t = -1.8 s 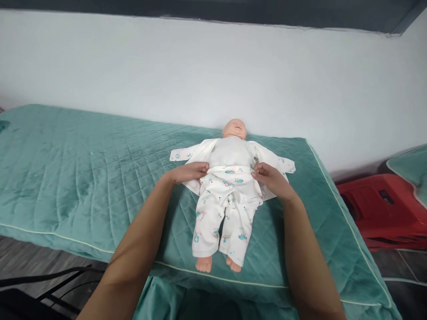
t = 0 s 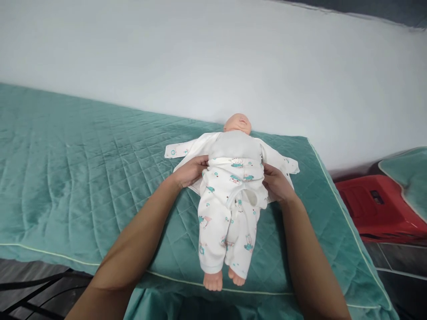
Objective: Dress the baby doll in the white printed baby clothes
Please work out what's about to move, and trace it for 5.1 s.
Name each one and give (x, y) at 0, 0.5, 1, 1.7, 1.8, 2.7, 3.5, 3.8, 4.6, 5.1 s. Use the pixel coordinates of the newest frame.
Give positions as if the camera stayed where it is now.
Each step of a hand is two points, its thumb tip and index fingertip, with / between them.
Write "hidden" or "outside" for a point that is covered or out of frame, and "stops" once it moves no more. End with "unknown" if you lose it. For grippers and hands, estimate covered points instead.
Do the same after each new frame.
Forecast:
left hand: (211, 176)/(219, 167) (216, 172)/(222, 167) (210, 167)/(211, 164) (222, 171)/(216, 171) (221, 165)/(216, 167) (215, 147)/(212, 149) (210, 160)/(210, 159) (209, 165)/(214, 163) (213, 165)/(219, 157) (220, 172)/(225, 161)

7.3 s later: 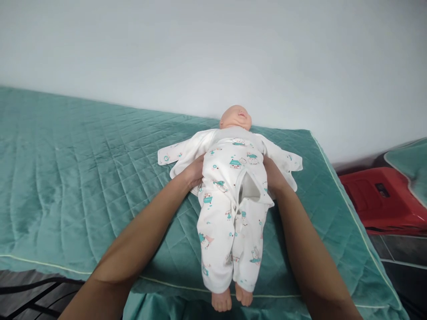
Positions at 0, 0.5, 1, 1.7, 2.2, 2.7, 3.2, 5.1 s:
white printed baby pants: (234, 205) (235, 206) (233, 204) (233, 204) (231, 205) (233, 195) (231, 195) (226, 198)
right hand: (247, 163)/(244, 163) (248, 161)/(246, 161) (254, 160)/(249, 160) (253, 149)/(253, 148) (241, 149)/(249, 152) (241, 132)/(247, 136) (253, 149)/(246, 142) (248, 156)/(241, 157)

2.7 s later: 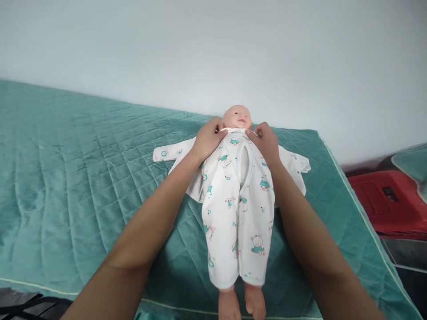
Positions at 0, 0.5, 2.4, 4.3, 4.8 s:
left hand: (225, 133)/(223, 133) (215, 146)/(224, 142) unknown
right hand: (247, 132)/(254, 136) (261, 151)/(254, 143) (258, 159)/(248, 159) (255, 160)/(250, 155) (263, 158)/(259, 151)

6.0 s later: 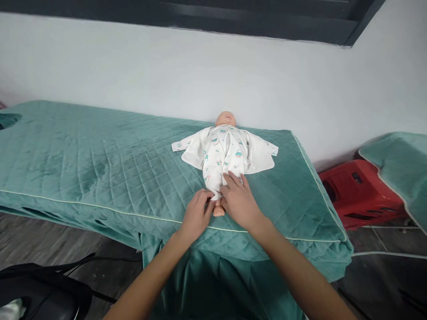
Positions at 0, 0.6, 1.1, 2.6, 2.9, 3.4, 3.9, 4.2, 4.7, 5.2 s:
left hand: (212, 200)/(215, 200) (200, 211)/(201, 205) (237, 201)/(232, 198) (211, 176)/(216, 171) (211, 174)/(213, 172) (219, 173)/(221, 164) (216, 169)/(217, 168) (207, 175)/(214, 172) (199, 174)/(208, 173) (189, 159)/(180, 154)
right hand: (223, 195)/(220, 193) (240, 200)/(228, 193) (242, 199)/(240, 199) (238, 177)/(231, 169) (239, 177)/(234, 174) (235, 174)/(231, 169) (237, 178)/(235, 172) (243, 176)/(239, 175) (251, 176)/(248, 178) (264, 162)/(269, 165)

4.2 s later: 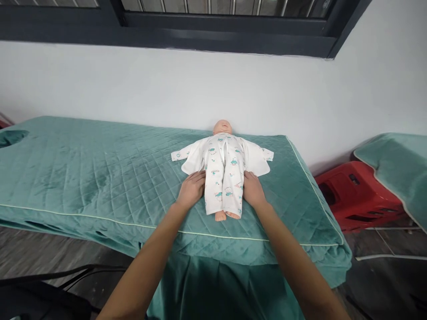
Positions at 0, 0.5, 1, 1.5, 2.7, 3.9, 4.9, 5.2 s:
white printed baby shirt: (223, 155) (223, 155) (224, 157) (222, 157) (220, 158) (222, 153) (215, 148) (219, 151)
left hand: (205, 182)/(212, 179) (197, 181)/(206, 180) (188, 167)/(179, 163) (187, 167)/(183, 166) (186, 168)/(186, 166) (214, 167)/(218, 168) (218, 166)/(222, 163) (227, 168)/(227, 171)
right hand: (240, 182)/(237, 181) (248, 182)/(245, 184) (261, 168)/(266, 170) (234, 165)/(235, 166) (227, 138)/(226, 138) (234, 174)/(230, 175) (221, 131)/(222, 136) (226, 133)/(225, 135)

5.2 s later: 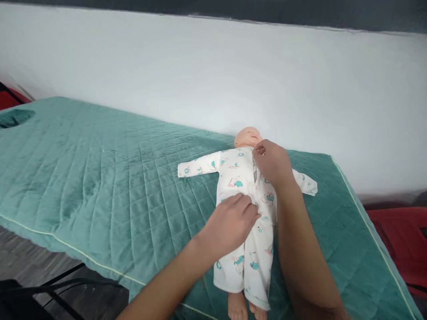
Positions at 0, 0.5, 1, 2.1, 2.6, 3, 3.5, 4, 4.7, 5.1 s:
left hand: (258, 215)/(256, 216) (249, 150)/(250, 149) (244, 151)/(247, 153) (250, 157)/(255, 151) (254, 154)/(255, 149) (247, 154)/(256, 154) (247, 153)/(254, 152) (247, 154)/(250, 157) (251, 167)/(251, 170) (254, 166)/(254, 168)
right hand: (259, 151)/(257, 154) (256, 152)/(260, 154) (256, 149)/(254, 151) (248, 159)/(253, 153) (246, 161)/(253, 152) (248, 160)/(252, 150) (250, 160)/(255, 152) (251, 164)/(253, 156) (256, 169)/(257, 173) (257, 169)/(257, 171)

